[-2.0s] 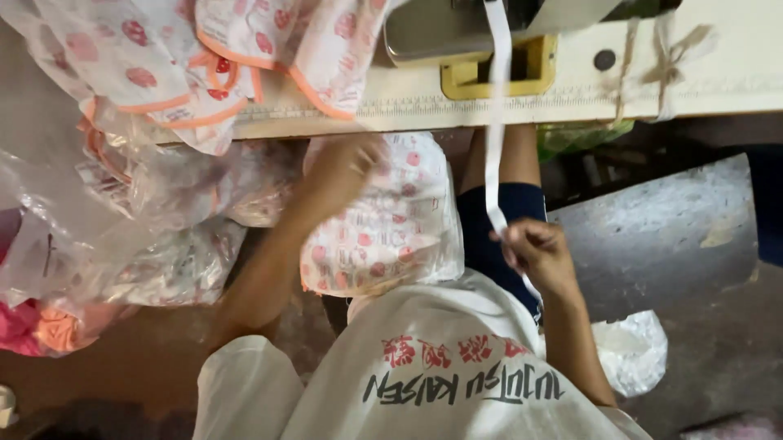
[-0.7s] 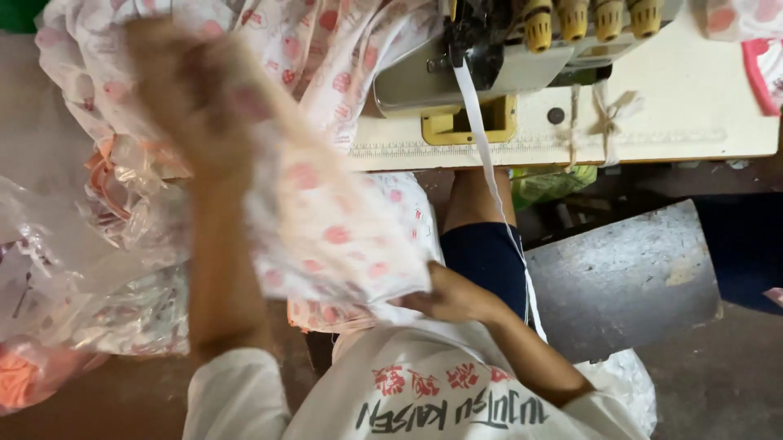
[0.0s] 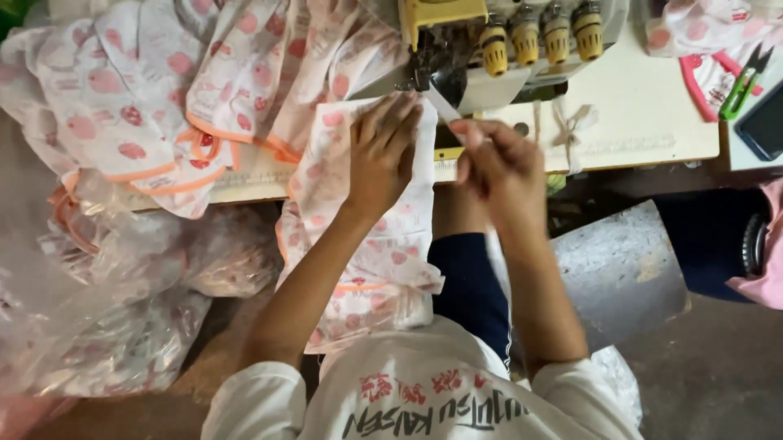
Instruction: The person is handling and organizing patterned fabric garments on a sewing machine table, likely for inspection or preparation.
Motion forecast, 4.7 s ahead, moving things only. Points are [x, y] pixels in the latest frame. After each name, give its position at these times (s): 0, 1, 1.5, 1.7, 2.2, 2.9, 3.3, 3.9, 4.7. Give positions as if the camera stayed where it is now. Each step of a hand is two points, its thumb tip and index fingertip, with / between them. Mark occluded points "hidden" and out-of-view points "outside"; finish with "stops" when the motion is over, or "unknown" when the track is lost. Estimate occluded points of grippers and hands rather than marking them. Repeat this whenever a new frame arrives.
white elastic strip: [450, 117] [434, 207] [437, 192] [438, 174] [442, 117] [451, 180] [436, 151] [437, 157] [447, 155]
pink-patterned garment with orange trim: [365, 202] [366, 185] [358, 184] [347, 165] [322, 110] [336, 127] [340, 136] [349, 157] [310, 60]
left hand: [415, 126]/[425, 106] [318, 220]/[304, 217] [264, 221]/[257, 242] [244, 184]/[243, 184] [190, 75]/[188, 75] [326, 211]/[305, 204] [317, 209]/[313, 210] [257, 194]/[255, 215] [248, 44]/[240, 17]
right hand: [471, 133]/[458, 119] [435, 265]/[435, 245] [445, 277]/[438, 265] [447, 249]/[443, 230] [435, 151]/[437, 132] [457, 232]/[448, 220] [430, 197]/[434, 182] [447, 235]/[436, 227] [453, 219]/[445, 226]

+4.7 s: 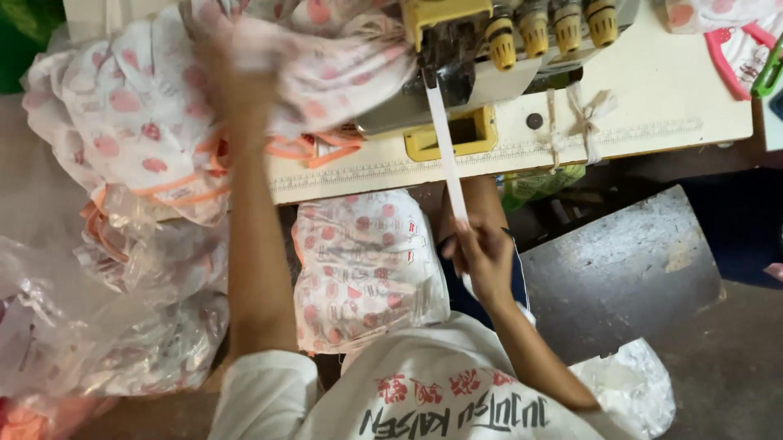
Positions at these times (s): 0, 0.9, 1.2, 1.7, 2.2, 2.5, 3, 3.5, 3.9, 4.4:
white elastic strip: [449, 165] [477, 231] [461, 198] [461, 198] [461, 198] [461, 110] [440, 199] [438, 189] [446, 188] [445, 125]
pink-patterned garment with orange trim: [312, 73] [290, 140] [290, 140] [290, 140] [290, 140] [290, 140] [290, 140] hidden hidden hidden
pink-patterned garment with orange trim: [365, 269] [364, 276] [368, 276] [295, 285] [358, 236] [336, 236] [380, 211] [372, 185] [374, 182] [448, 121]
left hand: [253, 58]/[243, 33] [386, 213]/[383, 201] [389, 198]/[381, 196] [251, 174]/[258, 168] [402, 84]/[406, 85] [415, 137]/[423, 122] [395, 145]/[394, 129] [329, 263]/[313, 263] [271, 255]/[270, 259] [214, 141]/[207, 137]
right hand: [462, 222]/[455, 229] [538, 274]/[551, 256] [496, 269]/[497, 254] [375, 323]/[370, 315] [447, 243]/[455, 241] [456, 149]/[459, 140] [446, 279]/[433, 275] [442, 269]/[435, 270] [453, 260]/[446, 241] [438, 157]/[436, 137]

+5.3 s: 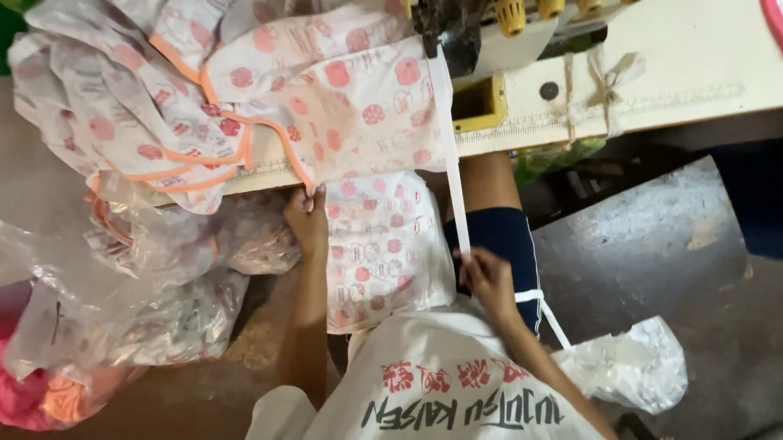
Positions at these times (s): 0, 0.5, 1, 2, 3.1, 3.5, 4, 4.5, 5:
white elastic strip: [455, 183] [443, 161] [425, 107] [475, 150] [454, 169] [438, 219] [438, 219] [419, 86] [438, 158]
pink-patterned garment with orange trim: [349, 110] [364, 144] [339, 114] [245, 32] [314, 97] stops
pink-patterned garment with orange trim: [382, 251] [382, 251] [382, 251] [382, 251] [377, 249] [371, 250] [335, 188] [355, 190] [372, 181]
left hand: [321, 192]/[317, 187] [291, 221]/[296, 236] [235, 145]/[240, 169] outside [396, 181]/[395, 175] [387, 188]/[390, 186] [286, 26]/[272, 17] [410, 100]/[417, 83] [403, 113]/[399, 92]
right hand: [464, 249]/[454, 250] [456, 232]/[447, 229] [447, 166]/[449, 147] [531, 248]/[529, 251] [490, 228]/[485, 222] [404, 234]/[406, 212] [395, 295]/[396, 282] [464, 94]/[452, 96] [452, 239]/[439, 240]

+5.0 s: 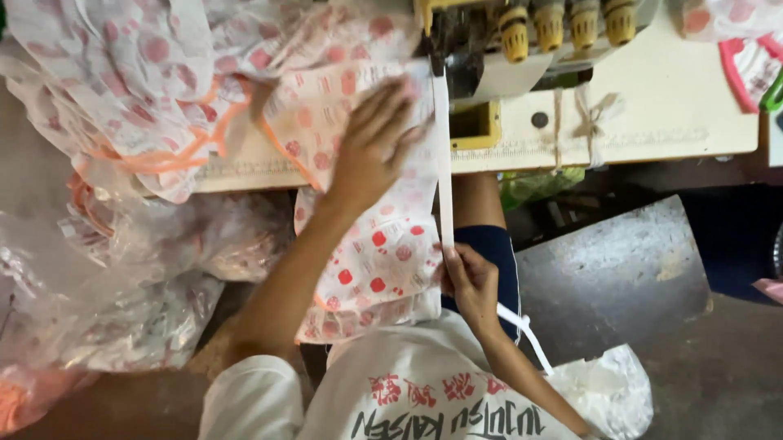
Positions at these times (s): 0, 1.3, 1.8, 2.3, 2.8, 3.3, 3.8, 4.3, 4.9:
white elastic strip: [444, 177] [467, 134] [476, 148] [475, 138] [445, 161] [454, 175] [460, 115] [463, 169] [425, 230]
pink-patterned garment with orange trim: [373, 196] [377, 145] [377, 111] [379, 153] [366, 124] [373, 161] [359, 103] [349, 57] [288, 50]
pink-patterned garment with orange trim: hidden [395, 268] [395, 268] [395, 268] [395, 268] [395, 268] [395, 268] [395, 268] [362, 256]
left hand: [414, 133]/[411, 113] [232, 143]/[226, 150] [303, 179]/[282, 167] [318, 204]/[308, 221] [311, 200]/[306, 214] [269, 216]/[268, 241] [229, 121]/[228, 146] [296, 70]/[292, 64] [391, 214]/[390, 214]
right hand: [447, 257]/[434, 257] [448, 185]/[443, 168] [461, 178]/[464, 155] [455, 144]/[455, 141] [437, 207]/[436, 221] [450, 253]/[445, 240] [446, 153]/[445, 138] [461, 240]/[452, 238] [495, 283]/[487, 286]

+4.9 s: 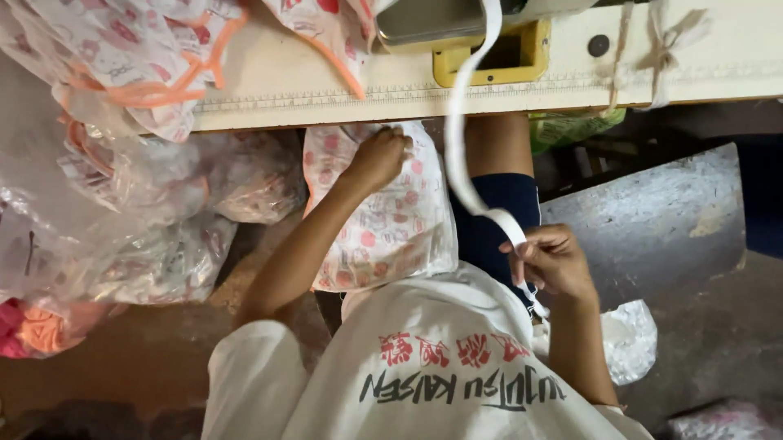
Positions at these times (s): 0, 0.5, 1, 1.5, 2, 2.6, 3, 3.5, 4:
white elastic strip: [462, 183] [545, 162] [545, 162] [563, 35] [485, 132] [482, 137] [496, 96] [507, 24] [501, 46]
pink-patterned garment with orange trim: [382, 210] [390, 222] [394, 179] [401, 198] [431, 137] [404, 127] [407, 96] [387, 29] [382, 64]
left hand: [408, 158]/[407, 157] [383, 151]/[381, 147] outside [469, 50]/[481, 19] [425, 99]/[418, 83] [297, 200]/[295, 214] [256, 126]/[254, 144] [183, 20]/[174, 12] [347, 152]/[336, 161]
right hand: [522, 237]/[513, 241] [471, 228]/[473, 200] [437, 237]/[438, 240] [566, 45]/[538, 49] [480, 229]/[469, 224] [475, 246]/[470, 250] [485, 188]/[483, 165] [491, 68]/[497, 49] [478, 80]/[492, 77]

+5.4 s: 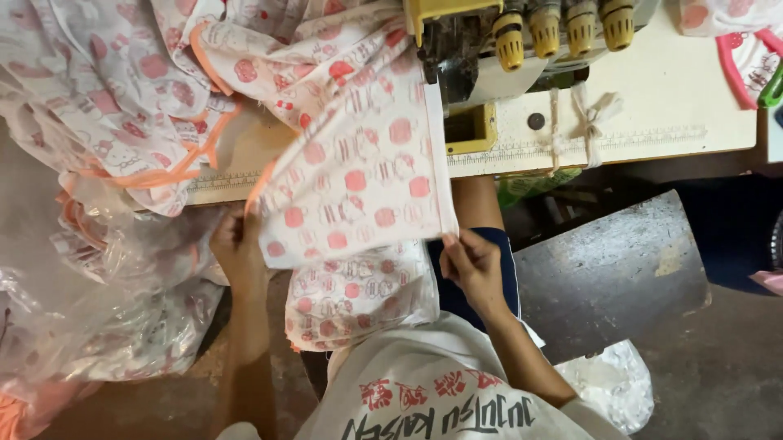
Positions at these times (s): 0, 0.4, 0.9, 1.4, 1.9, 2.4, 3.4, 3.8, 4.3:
white elastic strip: [442, 165] [443, 113] [435, 225] [427, 204] [500, 233] [478, 252] [478, 252] [441, 141] [435, 195]
pink-patterned garment with orange trim: [355, 165] [310, 113] [320, 48] [203, 86] [244, 121] stops
pink-patterned garment with orange trim: [361, 299] [361, 299] [361, 299] [361, 299] [363, 263] [367, 271] [324, 253] [322, 277] [361, 229]
left hand: [253, 202]/[256, 218] [198, 105]/[202, 130] [301, 42]/outside [210, 71]/[106, 18] [381, 215]/[376, 218] [392, 195]/[384, 193] [362, 70]/[372, 75] [414, 136]/[423, 113] [386, 135]/[391, 110]
right hand: [450, 237]/[437, 231] [439, 146]/[423, 143] [459, 237]/[443, 238] [494, 272]/[497, 296] [591, 355]/[614, 355] [448, 247]/[451, 238] [409, 286]/[402, 281] [463, 125]/[451, 134] [443, 265]/[428, 268]

